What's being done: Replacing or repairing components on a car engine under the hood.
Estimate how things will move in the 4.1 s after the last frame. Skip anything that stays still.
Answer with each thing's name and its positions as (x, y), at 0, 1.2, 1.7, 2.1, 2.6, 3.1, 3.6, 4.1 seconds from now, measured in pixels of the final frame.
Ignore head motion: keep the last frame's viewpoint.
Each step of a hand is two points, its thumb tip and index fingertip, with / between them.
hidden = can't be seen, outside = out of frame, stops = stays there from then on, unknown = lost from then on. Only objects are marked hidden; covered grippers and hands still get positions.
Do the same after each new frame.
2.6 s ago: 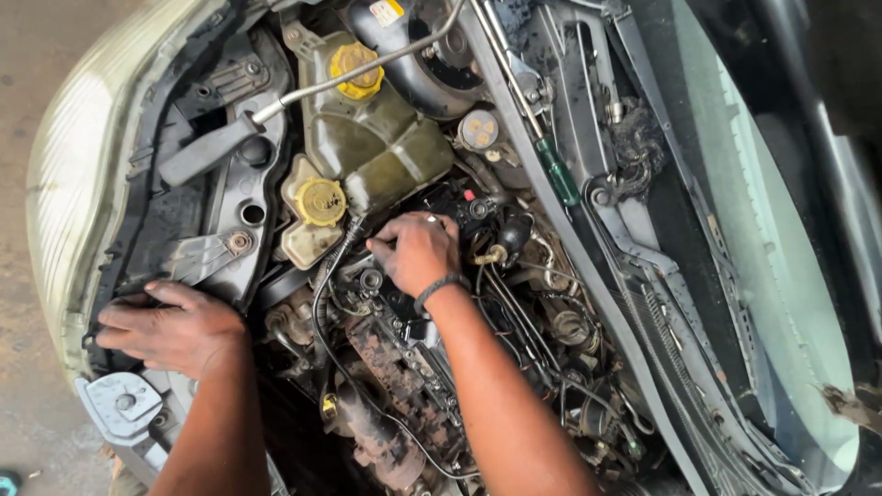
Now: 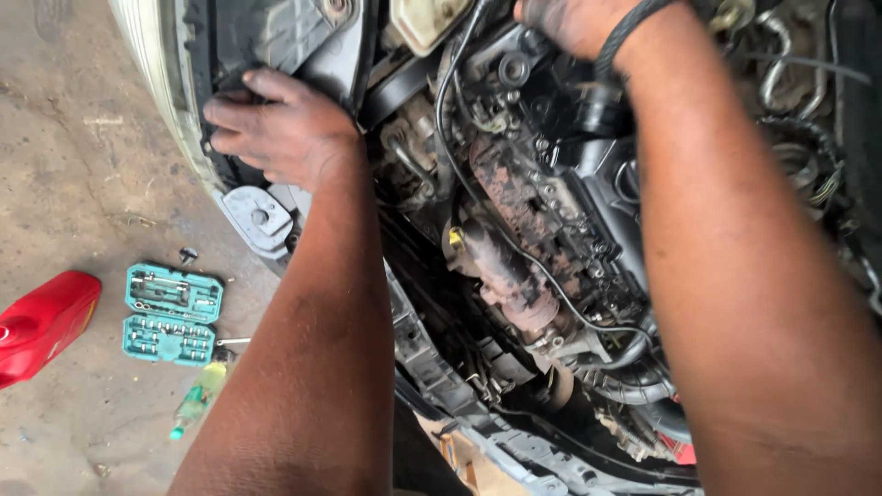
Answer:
left hand: (251, 69)/(211, 99) (257, 67)/(222, 101) (253, 89)/(235, 122) (253, 92)/(238, 122) (253, 84)/(229, 118) (255, 95)/(228, 129) (251, 96)/(234, 125) (252, 95)/(235, 124)
right hand: outside/(545, 5) (516, 14)/outside (509, 23)/(532, 11) outside outside outside outside outside

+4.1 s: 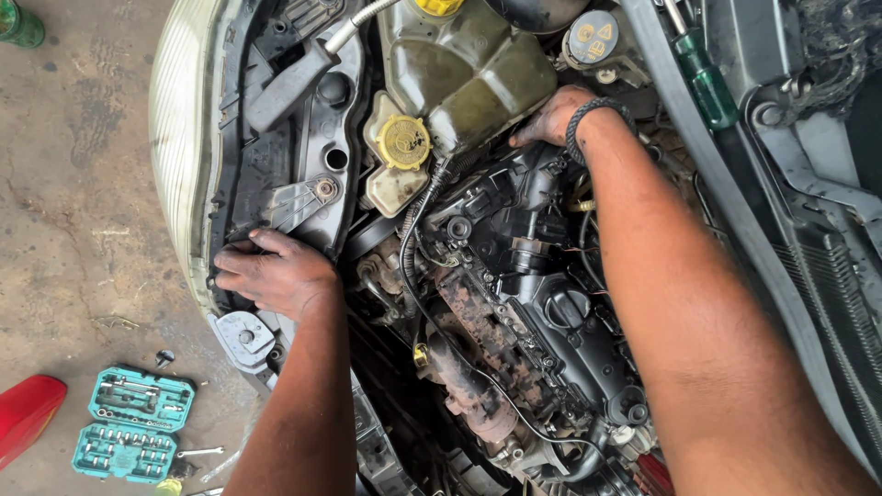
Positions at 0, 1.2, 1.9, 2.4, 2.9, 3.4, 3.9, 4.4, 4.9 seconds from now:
left hand: (256, 230)/(239, 251) (257, 231)/(234, 254) (257, 233)/(239, 252) (259, 235)/(239, 254) (258, 239)/(234, 260) (258, 239)/(227, 270) stops
right hand: (516, 149)/(519, 128) (517, 153)/(521, 130) (520, 152)/(526, 135) (520, 153)/(523, 128) (520, 152)/(526, 131) (516, 151)/(545, 136) (810, 77)/(830, 42) (789, 107)/(830, 45) (789, 107)/(833, 39)

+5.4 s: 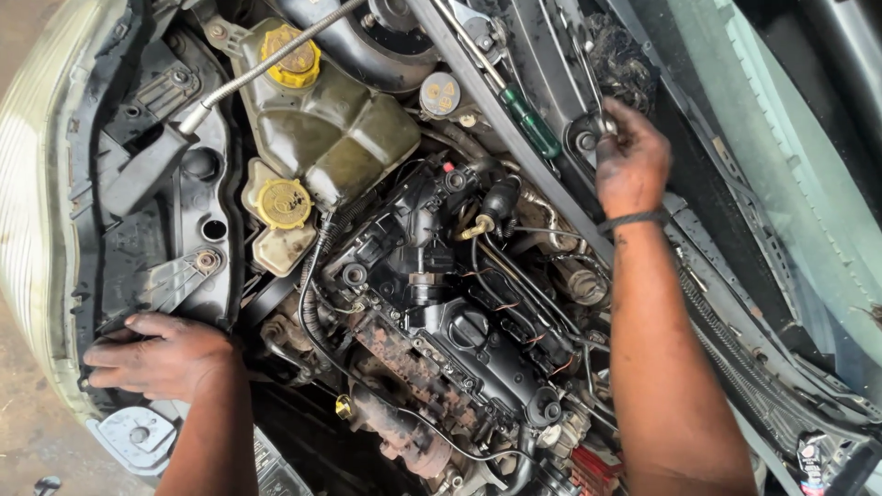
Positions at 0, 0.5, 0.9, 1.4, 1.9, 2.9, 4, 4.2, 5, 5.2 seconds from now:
silver offset ring spanner: (594, 88) (622, 93) (699, 207) (509, 331) (501, 329) (423, 199) (447, 167) (428, 199) (393, 185) (390, 198)
left hand: (129, 319)/(88, 358) (125, 325)/(80, 367) (127, 321)/(86, 360) (119, 314)/(66, 355) (139, 316)/(126, 349) (370, 267)/(342, 226) (332, 232)/(346, 238) (332, 223)/(347, 233) (336, 230)/(347, 233) (338, 239)/(353, 233)
right hand: (611, 136)/(614, 99) (647, 131)/(639, 102) (776, 270)/(745, 249) (561, 341)/(545, 337) (586, 328)/(544, 327) (443, 164)/(429, 176) (424, 164)/(423, 140) (404, 210)/(381, 198) (391, 205)/(373, 212) (389, 204)/(389, 200)

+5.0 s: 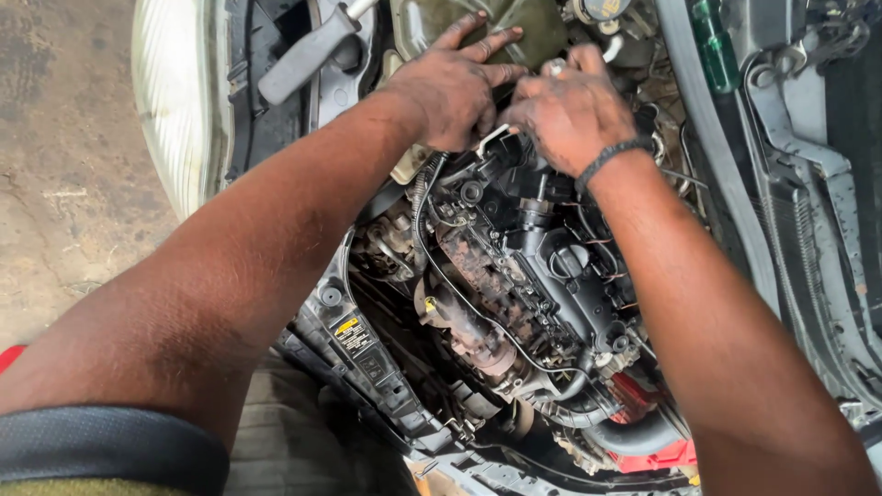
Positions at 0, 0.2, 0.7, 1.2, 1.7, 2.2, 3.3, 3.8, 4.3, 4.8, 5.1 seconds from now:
silver offset ring spanner: (537, 99) (530, 113) (555, 113) (483, 215) (562, 145) (489, 217) (532, 200) (584, 135) (575, 159) (590, 113) (581, 116)
left hand: (468, 141)/(478, 146) (468, 150)/(483, 147) (468, 153)/(474, 156) (485, 155)/(504, 153) (500, 163)/(519, 155) (493, 161)/(514, 160) (496, 163)/(509, 162) (501, 163)/(499, 151) (501, 162)/(513, 164) stops
right hand: (532, 123)/(508, 126) (530, 121)/(530, 116) (578, 81)/(594, 59) (440, 241)/(437, 219) (562, 132)/(558, 121) (480, 214)/(477, 201) (510, 194)/(508, 195) (548, 131)/(542, 133) (559, 147)/(544, 151) (583, 109)/(573, 106) (572, 108)/(562, 108)

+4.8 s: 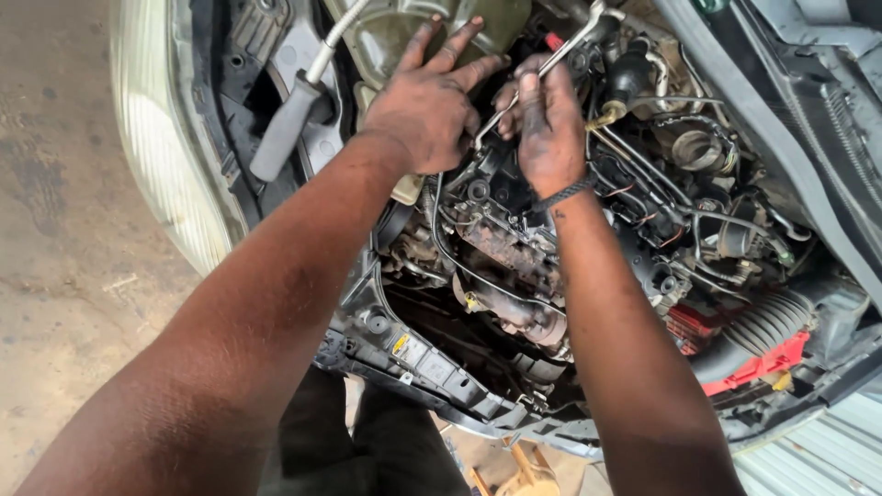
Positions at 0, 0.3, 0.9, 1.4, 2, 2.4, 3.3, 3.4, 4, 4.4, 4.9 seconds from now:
silver offset ring spanner: (542, 73) (534, 77) (503, 175) (540, 74) (496, 186) (545, 131) (489, 185) (486, 184) (535, 113) (530, 96) (503, 155)
left hand: (464, 148)/(468, 144) (464, 150)/(473, 149) (466, 154)/(483, 151) (476, 148)/(474, 146) (466, 161)/(481, 156) (469, 160)/(484, 154) (464, 159)/(478, 157) (464, 155)/(479, 156) (454, 161)/(479, 154) (463, 157)/(467, 156) (451, 164)/(468, 160)
right hand: (533, 72)/(522, 70) (521, 73)/(512, 74) (467, 215)/(476, 210) (532, 61)/(520, 65) (448, 224)/(460, 216) (535, 121)/(517, 133) (447, 210)/(460, 203) (442, 215)/(456, 209) (527, 97)/(507, 128) (535, 52)/(528, 72) (513, 139)/(493, 170)

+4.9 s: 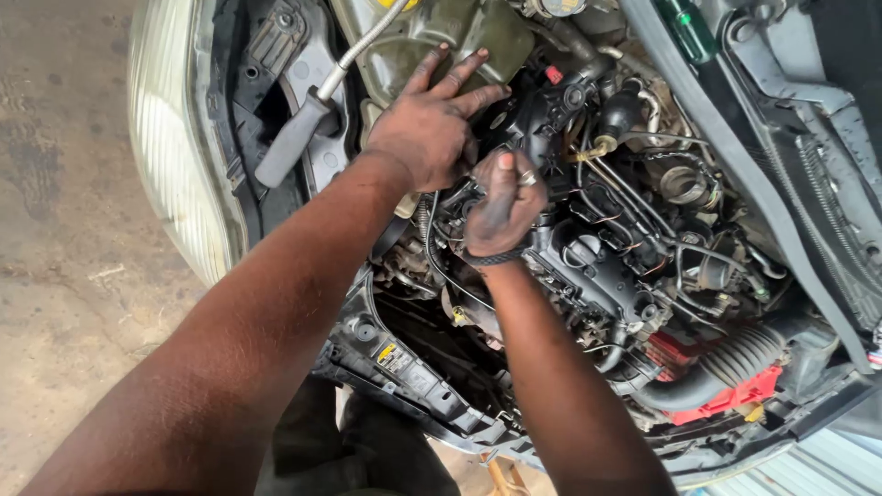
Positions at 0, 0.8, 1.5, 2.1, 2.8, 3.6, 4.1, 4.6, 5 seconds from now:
silver offset ring spanner: (502, 174) (522, 196) (567, 99) (566, 90) (554, 99) (539, 104) (551, 92) (511, 142) (539, 104)
left hand: (449, 178)/(467, 176) (463, 175)/(467, 174) (550, 167)/(495, 126) (534, 162)/(493, 124) (535, 161)/(495, 129) (535, 153)/(491, 131) stops
right hand: (511, 160)/(491, 188) (511, 179)/(498, 175) (538, 101)/(554, 96) (536, 97)/(545, 98) (530, 102)/(536, 108) (571, 79)/(561, 99) (591, 53)/(575, 75) (494, 143)/(498, 147) (579, 72)/(566, 98)

